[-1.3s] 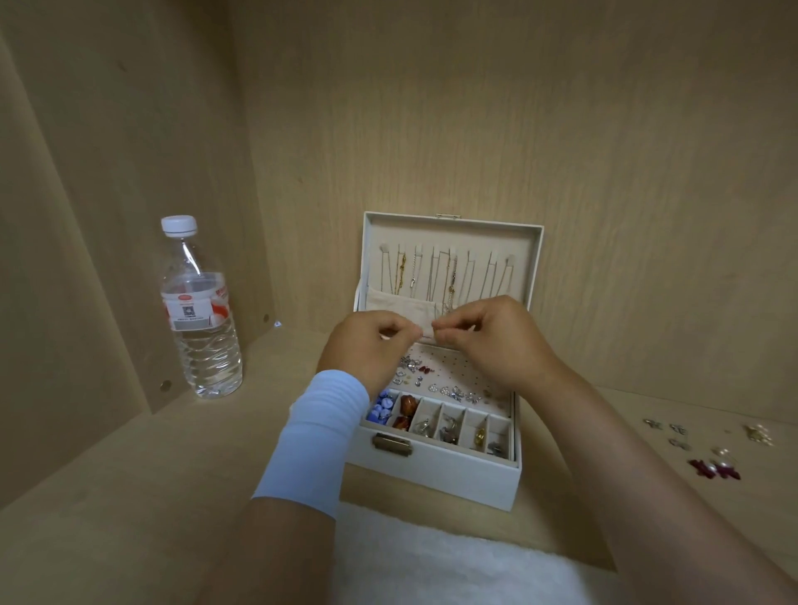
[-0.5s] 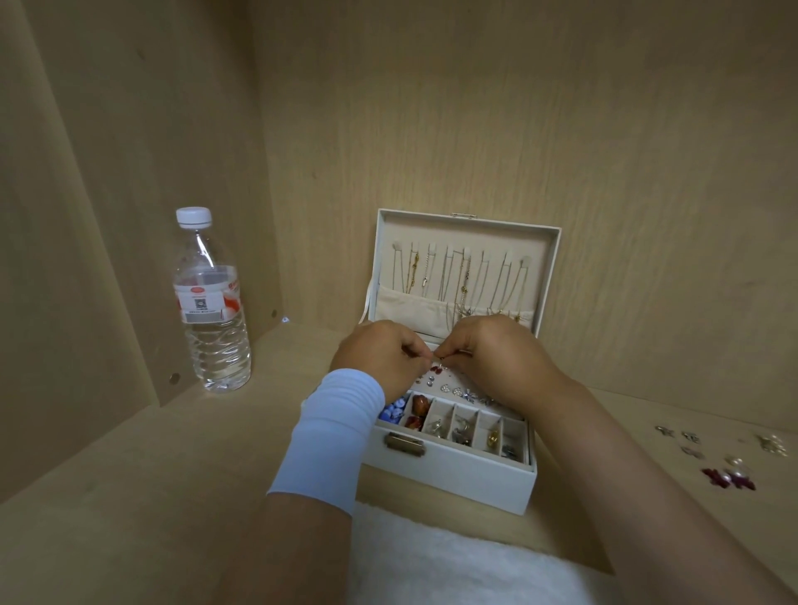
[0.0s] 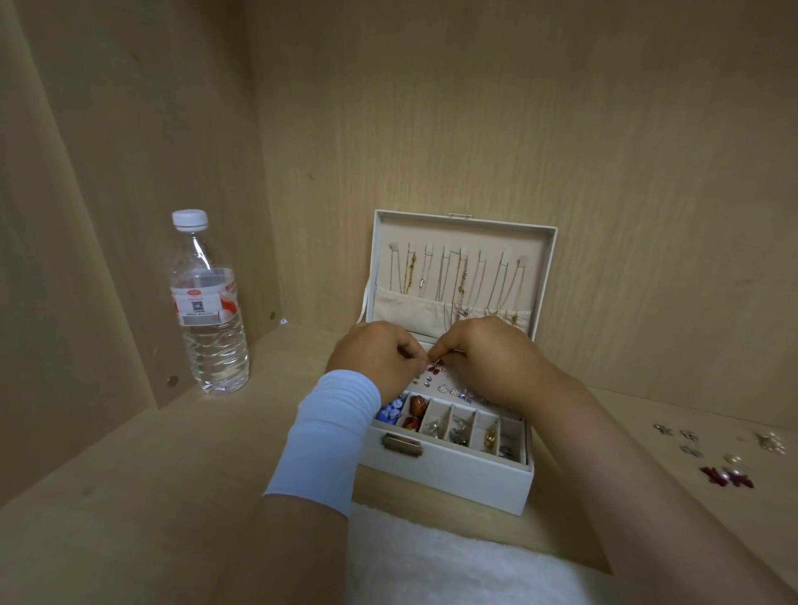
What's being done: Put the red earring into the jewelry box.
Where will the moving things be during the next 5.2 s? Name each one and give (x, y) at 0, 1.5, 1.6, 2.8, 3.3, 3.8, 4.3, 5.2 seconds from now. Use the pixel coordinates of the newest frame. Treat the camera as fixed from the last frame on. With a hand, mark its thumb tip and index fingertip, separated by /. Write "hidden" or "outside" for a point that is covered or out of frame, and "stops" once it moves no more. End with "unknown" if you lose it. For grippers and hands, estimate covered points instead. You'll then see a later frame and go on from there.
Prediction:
gold pearl cluster earring: (776, 444) (776, 444) (776, 444) (776, 444) (776, 444) (788, 441) outside (754, 394)
left hand: (418, 356)/(426, 363) (421, 344)/(430, 354) (422, 350)/(429, 360) (433, 355)/(424, 368) (430, 340)/(432, 354) (644, 385)/(652, 388) (720, 422)/(737, 426) (740, 408)/(737, 405)
right hand: (442, 354)/(421, 350) (432, 348)/(441, 361) (429, 354)/(438, 362) (449, 353)/(434, 357) (452, 347)/(434, 348) (678, 381)/(656, 379) (783, 443)/(736, 424) (740, 386)/(741, 377)

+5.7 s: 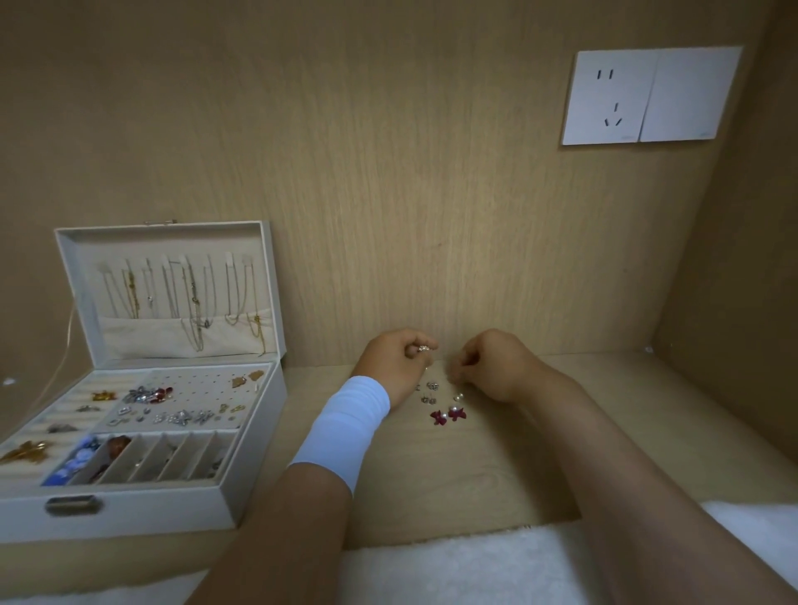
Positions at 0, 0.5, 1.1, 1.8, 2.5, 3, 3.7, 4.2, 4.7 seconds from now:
gold pearl cluster earring: (421, 349) (337, 348) (93, 340) (86, 345) (80, 349) (81, 349) hidden hidden (108, 346)
gold pearl cluster earring: (459, 378) (366, 346) (136, 342) (165, 380) (157, 387) (165, 389) (182, 378) (164, 392) (175, 397)
left hand: (429, 354)/(441, 347) (361, 332)/(373, 322) (152, 333)/(155, 342) (120, 346)/(143, 327) (124, 347)/(130, 331) (121, 343)/(129, 329) (121, 344)/(128, 332) (123, 345)/(130, 332) (131, 347)/(132, 330)
right hand: (455, 373)/(455, 378) (362, 322)/(370, 316) (135, 318)/(151, 326) (174, 385)/(176, 377) (166, 384)/(169, 385) (171, 385)/(173, 386) (186, 382)/(188, 379) (165, 397)/(165, 394) (164, 365)/(162, 356)

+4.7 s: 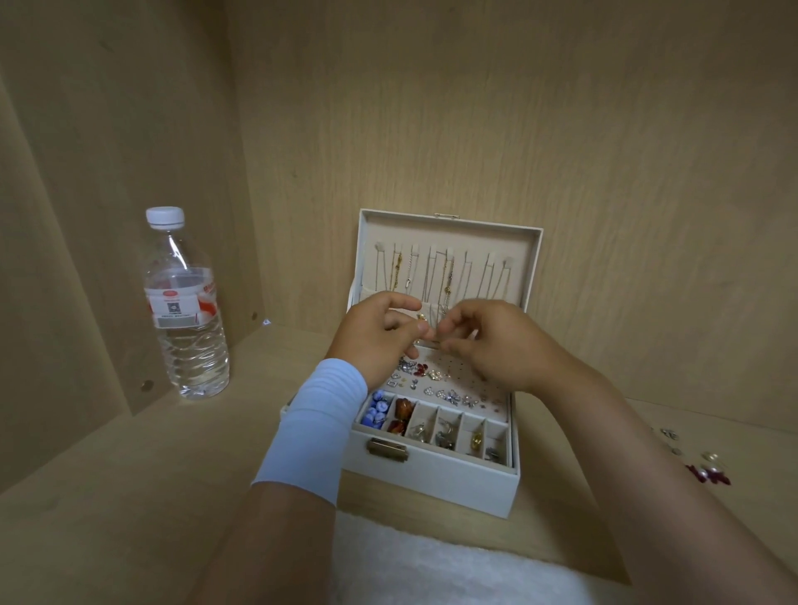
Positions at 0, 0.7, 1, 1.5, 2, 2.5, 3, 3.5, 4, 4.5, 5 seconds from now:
gold pearl cluster earring: (423, 319) (462, 318) (462, 347) (446, 365) (448, 373) (452, 374) (452, 374) (452, 374) (452, 374) (452, 374) hidden
small silver stud earring: (677, 451) (677, 451) (677, 451) (677, 451) hidden hidden hidden hidden (690, 434) (674, 408) (563, 343)
small silver stud earring: (667, 447) (667, 447) (667, 447) (667, 447) hidden hidden hidden hidden (687, 448) (673, 410) (561, 350)
left hand: (425, 323)/(424, 308) (437, 335)/(452, 345) (428, 354)/(456, 375) (444, 364)/(440, 369) (438, 361)/(436, 364) (453, 334)/(464, 333) (666, 421)/(682, 427) (649, 423)/(656, 425) (683, 446)/(679, 443) (663, 403)/(663, 410) (554, 350)/(561, 357)
right hand: (438, 344)/(438, 336) (465, 323)/(461, 317) (460, 353)/(462, 346) (445, 366)/(445, 365) (457, 360)/(442, 366) (498, 339)/(485, 341) (714, 432)/(692, 428) (684, 454)/(678, 455) (687, 428)/(690, 434) (667, 415)/(671, 415) (550, 353)/(546, 336)

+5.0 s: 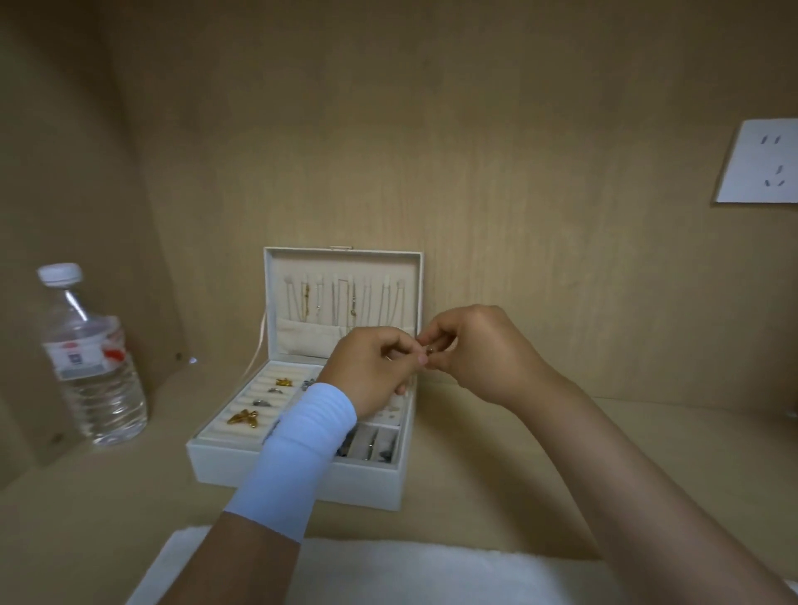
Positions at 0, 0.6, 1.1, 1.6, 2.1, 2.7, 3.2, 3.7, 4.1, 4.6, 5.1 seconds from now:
small silver stud earring: (424, 351) (354, 341) (353, 351) (366, 386) (355, 391) (364, 397) (364, 397) (364, 397) hidden hidden hidden
small silver stud earring: (420, 357) (352, 350) (354, 355) (348, 354) (350, 350) (373, 335) (368, 326) (367, 347) (377, 388) stops
left hand: (422, 357)/(426, 363) (352, 349)/(357, 351) (356, 355)/(362, 360) (347, 351)/(348, 348) (350, 350)/(351, 351) (372, 330)/(378, 334) (363, 326)/(372, 329) (360, 341)/(370, 347) (347, 386)/(376, 395) stops
right hand: (421, 360)/(418, 346) (362, 352)/(364, 342) (366, 360)/(362, 349) (373, 388)/(377, 387) (364, 391)/(365, 393) (372, 350)/(369, 334) (374, 333)/(370, 326) (377, 347)/(375, 345) (380, 386)/(384, 388) (378, 388)/(383, 391) (383, 367)/(381, 387)

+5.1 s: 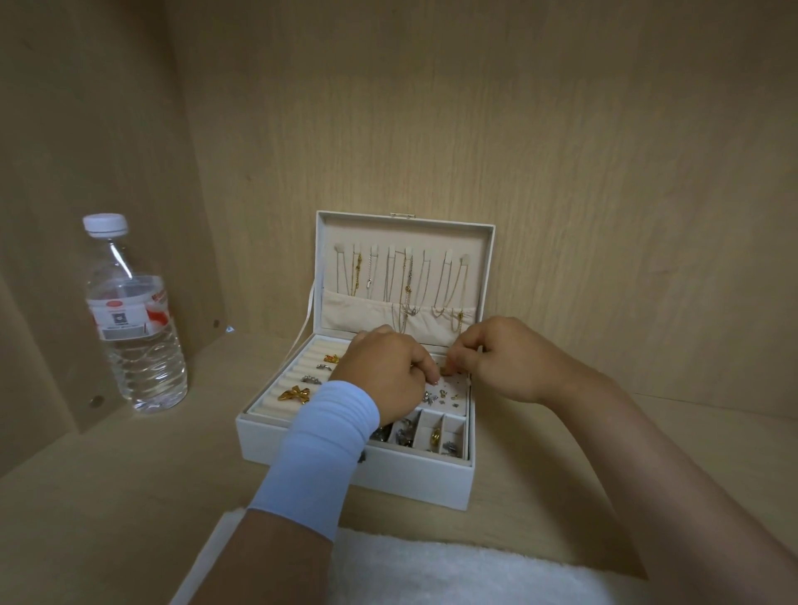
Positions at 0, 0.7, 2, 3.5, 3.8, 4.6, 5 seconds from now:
silver flower earring: hidden hidden (621, 421) (364, 286) (367, 331) (369, 351) (369, 351)
silver flower earring: hidden hidden (602, 420) (358, 292) (355, 306) (359, 294) (371, 292)
left hand: (415, 366)/(445, 377) (426, 366)/(454, 367) (603, 412)/(602, 416) (360, 293)/(368, 294) (355, 302)/(360, 303) (358, 294)/(361, 300) (366, 293)/(375, 297)
right hand: (450, 351)/(446, 372) (463, 358)/(455, 365) (626, 420)/(625, 421) (365, 292)/(362, 278) (368, 327)/(368, 325) (367, 323)/(366, 331) (372, 300)/(372, 288)

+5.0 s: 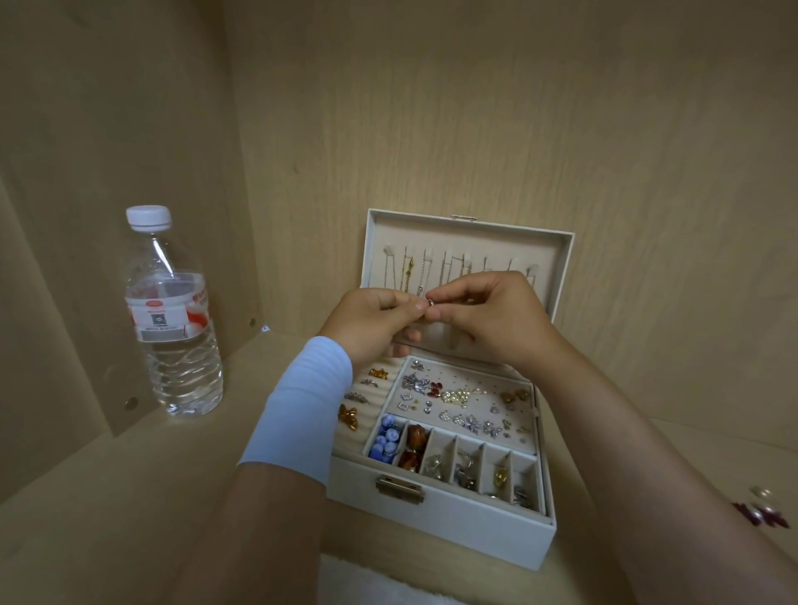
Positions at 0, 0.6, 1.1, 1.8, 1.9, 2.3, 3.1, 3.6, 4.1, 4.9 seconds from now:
silver flower earring: (428, 302) (424, 363) (422, 365) (422, 372) (424, 370) stops
red bow earring: (748, 513) (748, 513) (748, 513) (748, 513) (748, 513) (748, 513) (748, 513) (751, 512) (733, 441) (473, 321)
red bow earring: (772, 515) (772, 515) (772, 515) (772, 515) (772, 515) (772, 515) (772, 515) (769, 517) (747, 439) (499, 308)
left hand: (422, 304)/(431, 308) (415, 356)/(426, 357) (414, 360)/(425, 359) (414, 361)/(424, 358) (414, 361)/(425, 357) (416, 352)/(429, 351) (740, 473)/(759, 482) (762, 520)/(760, 516) (750, 461)/(751, 447) (481, 305)/(494, 318)
right hand: (428, 311)/(429, 298) (424, 370)/(429, 366) (425, 369)/(423, 369) (426, 374)/(423, 373) (432, 362)/(423, 367) (446, 345)/(426, 354) (789, 466)/(751, 463) (787, 534)/(761, 511) (755, 435)/(758, 450) (503, 318)/(505, 311)

